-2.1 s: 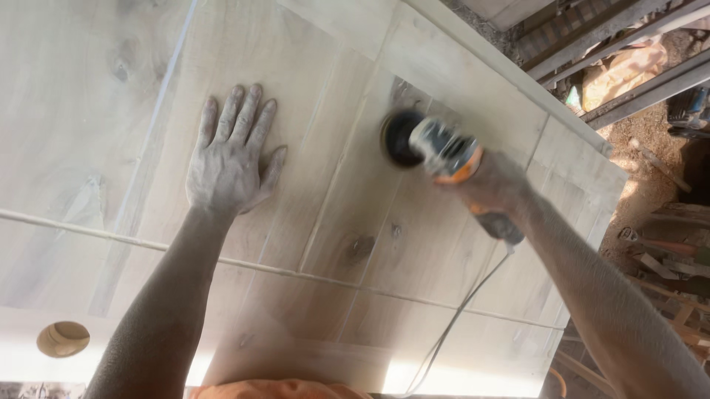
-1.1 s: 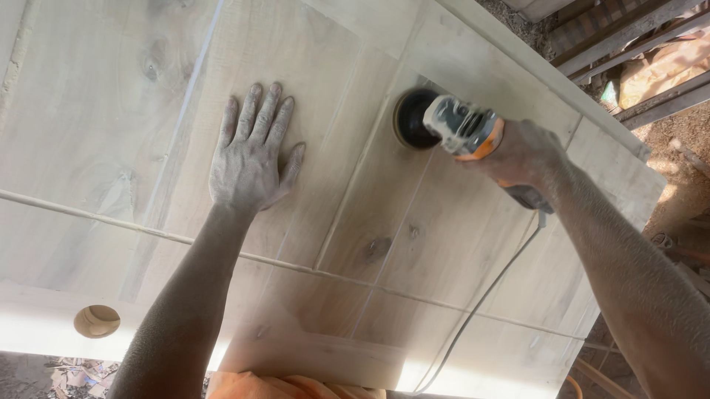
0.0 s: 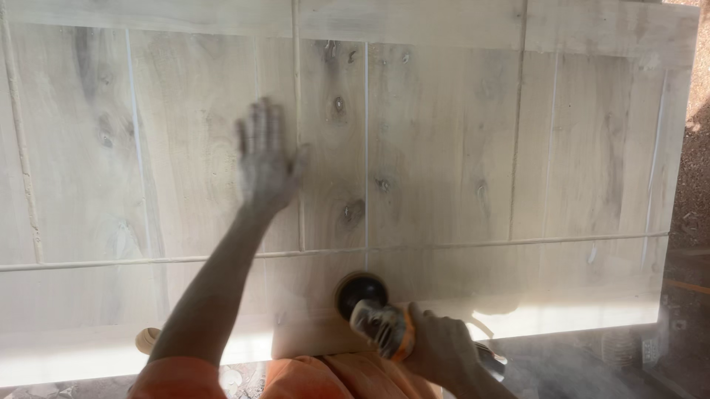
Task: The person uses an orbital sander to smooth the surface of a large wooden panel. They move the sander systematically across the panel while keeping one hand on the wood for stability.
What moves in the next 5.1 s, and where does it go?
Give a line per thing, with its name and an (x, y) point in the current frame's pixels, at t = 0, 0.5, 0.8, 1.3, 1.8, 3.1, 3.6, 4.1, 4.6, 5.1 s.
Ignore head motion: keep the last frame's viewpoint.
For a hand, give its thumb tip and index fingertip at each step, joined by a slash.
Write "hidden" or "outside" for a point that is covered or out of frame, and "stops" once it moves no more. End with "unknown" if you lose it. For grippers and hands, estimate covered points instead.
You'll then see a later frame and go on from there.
orange and gray power sander: (397, 334) (490, 303) (477, 304) (468, 294) (467, 293) (482, 199) (421, 77) (409, 184) (410, 200) (421, 63)
left hand: (308, 142)/(274, 104) (411, 217)/(406, 173) (377, 186)/(358, 145) (388, 170)/(362, 132) (366, 113)/(338, 71) (377, 112)/(363, 74) (375, 218)/(363, 182) (279, 236)/(258, 199) (249, 185)/(219, 155) (249, 183)/(220, 153)
right hand: (392, 360)/(414, 321) (467, 319)/(487, 313) (458, 321)/(478, 307) (451, 314)/(472, 292) (456, 318)/(475, 298) (464, 224)/(479, 213) (406, 115)/(413, 102) (400, 215)/(415, 186) (401, 225)/(423, 192) (416, 97)/(434, 65)

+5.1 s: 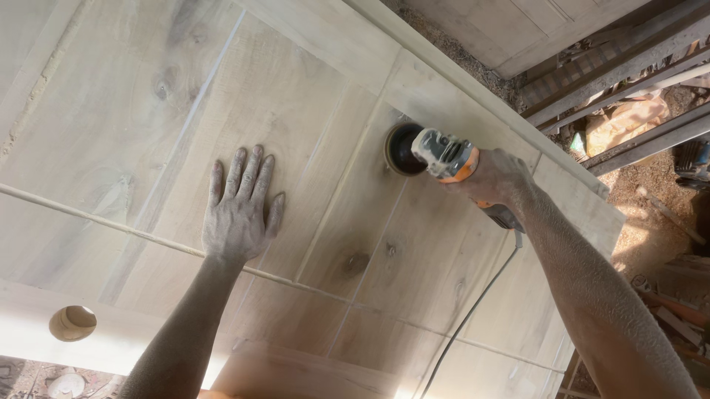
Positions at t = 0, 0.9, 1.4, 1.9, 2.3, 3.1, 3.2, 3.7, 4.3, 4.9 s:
orange and gray power sander: (459, 163) (395, 283) (462, 125) (388, 263) (369, 314) (432, 206) (398, 272) (406, 390) (412, 388) (415, 312)
left hand: (281, 196)/(266, 155) (281, 194)/(266, 151) (280, 193)/(263, 152) (278, 194)/(268, 157) (280, 191)/(266, 151) (296, 189)/(285, 148) (322, 178)/(315, 138) (402, 255)/(414, 222) (380, 289)/(398, 259) (329, 223)/(343, 190)
right hand: (446, 187)/(466, 169) (387, 298)/(407, 263) (444, 151)/(452, 136) (373, 283)/(399, 251) (370, 337)/(384, 293) (415, 229)/(432, 219) (388, 293)/(413, 266) outside/(421, 383) outside/(424, 387) (415, 335)/(430, 306)

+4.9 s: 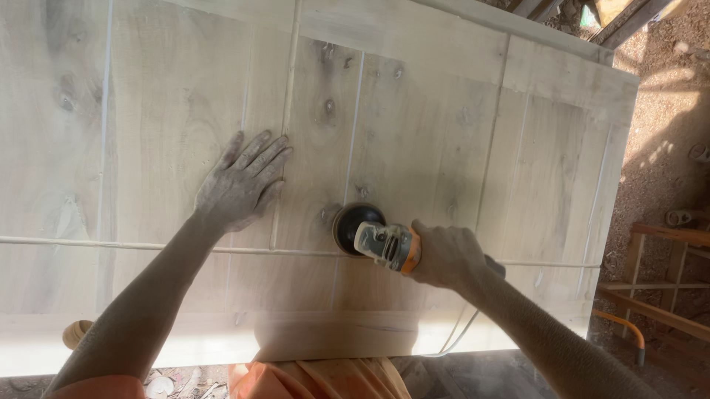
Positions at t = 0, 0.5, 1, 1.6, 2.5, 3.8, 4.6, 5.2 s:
orange and gray power sander: (405, 249) (447, 88) (430, 162) (404, 280) (431, 120) (444, 56) (424, 341) (474, 313)
left hand: (283, 185)/(288, 148) (279, 173)/(279, 134) (280, 170)/(281, 132) (279, 173)/(279, 135) (279, 162)/(281, 126) (279, 165)/(278, 128) (400, 210)/(400, 172) (352, 269)/(348, 259)
right hand: (409, 271)/(420, 240) (432, 118)/(461, 95) (423, 189)/(436, 150) (408, 304)/(417, 266) (416, 148)/(438, 125) (429, 90)/(448, 67) (411, 361)/(435, 336) (457, 330)/(474, 318)

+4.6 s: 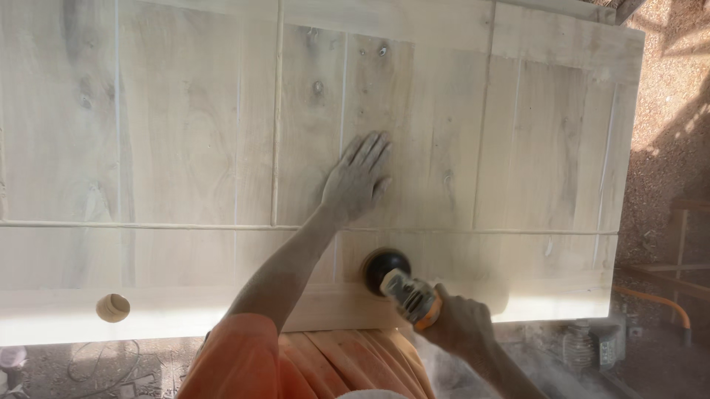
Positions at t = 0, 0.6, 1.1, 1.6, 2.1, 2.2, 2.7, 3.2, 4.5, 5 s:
orange and gray power sander: (424, 307) (474, 279) (465, 282) (439, 287) (447, 298) (446, 302) (416, 308) (404, 315) stops
left hand: (389, 179)/(387, 142) (349, 239)/(344, 230) (346, 236)/(341, 232) (346, 237)/(342, 235) (341, 227)/(343, 226) (340, 224)/(340, 224) (341, 224)/(338, 222) (343, 232)/(340, 225) (339, 228)/(340, 225) (339, 234)/(339, 224)
right hand: (410, 326)/(435, 302) (456, 296)/(476, 285) (448, 304)/(466, 295) (424, 311)/(444, 305) (429, 320)/(450, 312) (428, 321)/(449, 312) (403, 331)/(423, 322) (396, 338)/(419, 320) (389, 341)/(412, 324) (391, 335)/(415, 320)

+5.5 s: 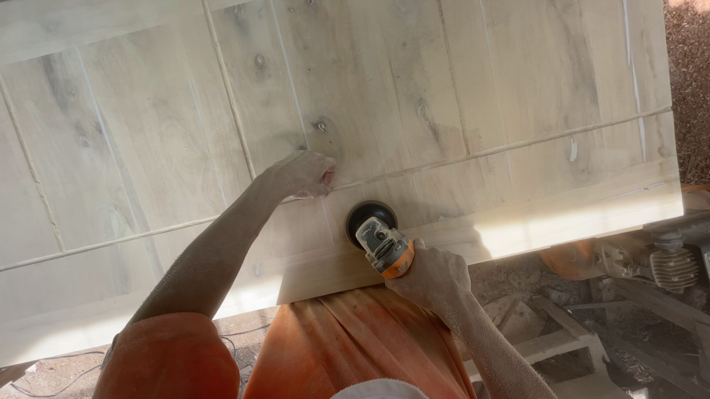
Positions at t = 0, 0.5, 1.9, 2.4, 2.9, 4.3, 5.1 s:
orange and gray power sander: (395, 258) (390, 260) (381, 261) (399, 255) (383, 254) (372, 267) (380, 264)
left hand: (326, 194)/(321, 186) (324, 199)/(322, 182) (329, 202)/(331, 161) (315, 193)/(318, 171) (327, 197)/(323, 168) (326, 196)/(322, 163) (317, 200)/(330, 154)
right hand: (389, 282)/(416, 262) (385, 281)/(414, 262) (379, 285)/(408, 262) (395, 279)/(422, 259) (381, 278)/(409, 257) (373, 297)/(400, 270) (380, 293)/(407, 268)

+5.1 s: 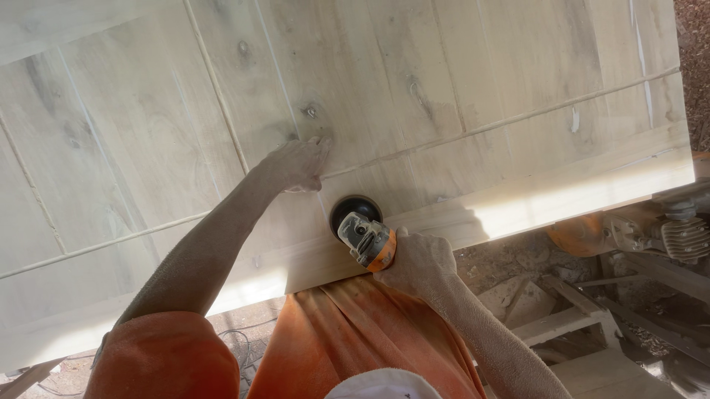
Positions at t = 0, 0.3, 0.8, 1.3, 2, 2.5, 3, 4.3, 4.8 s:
orange and gray power sander: (377, 248) (385, 244) (379, 242) (403, 237) (343, 58) outside (393, 49) (469, 211) (436, 51)
left hand: (311, 187)/(322, 139) (325, 181)/(315, 151) (311, 187)/(327, 169) (286, 222)/(276, 190) (248, 135)/(220, 105) (271, 17)/outside (373, 171)/(364, 139) (285, 228)/(267, 199) (326, 121)/(302, 87)
right hand: (379, 277)/(405, 251) (384, 273)/(413, 246) (379, 270)/(406, 244) (391, 260)/(417, 242) (338, 91)/(365, 65) outside (390, 85)/(411, 62) (457, 234)/(475, 207) (429, 86)/(453, 64)

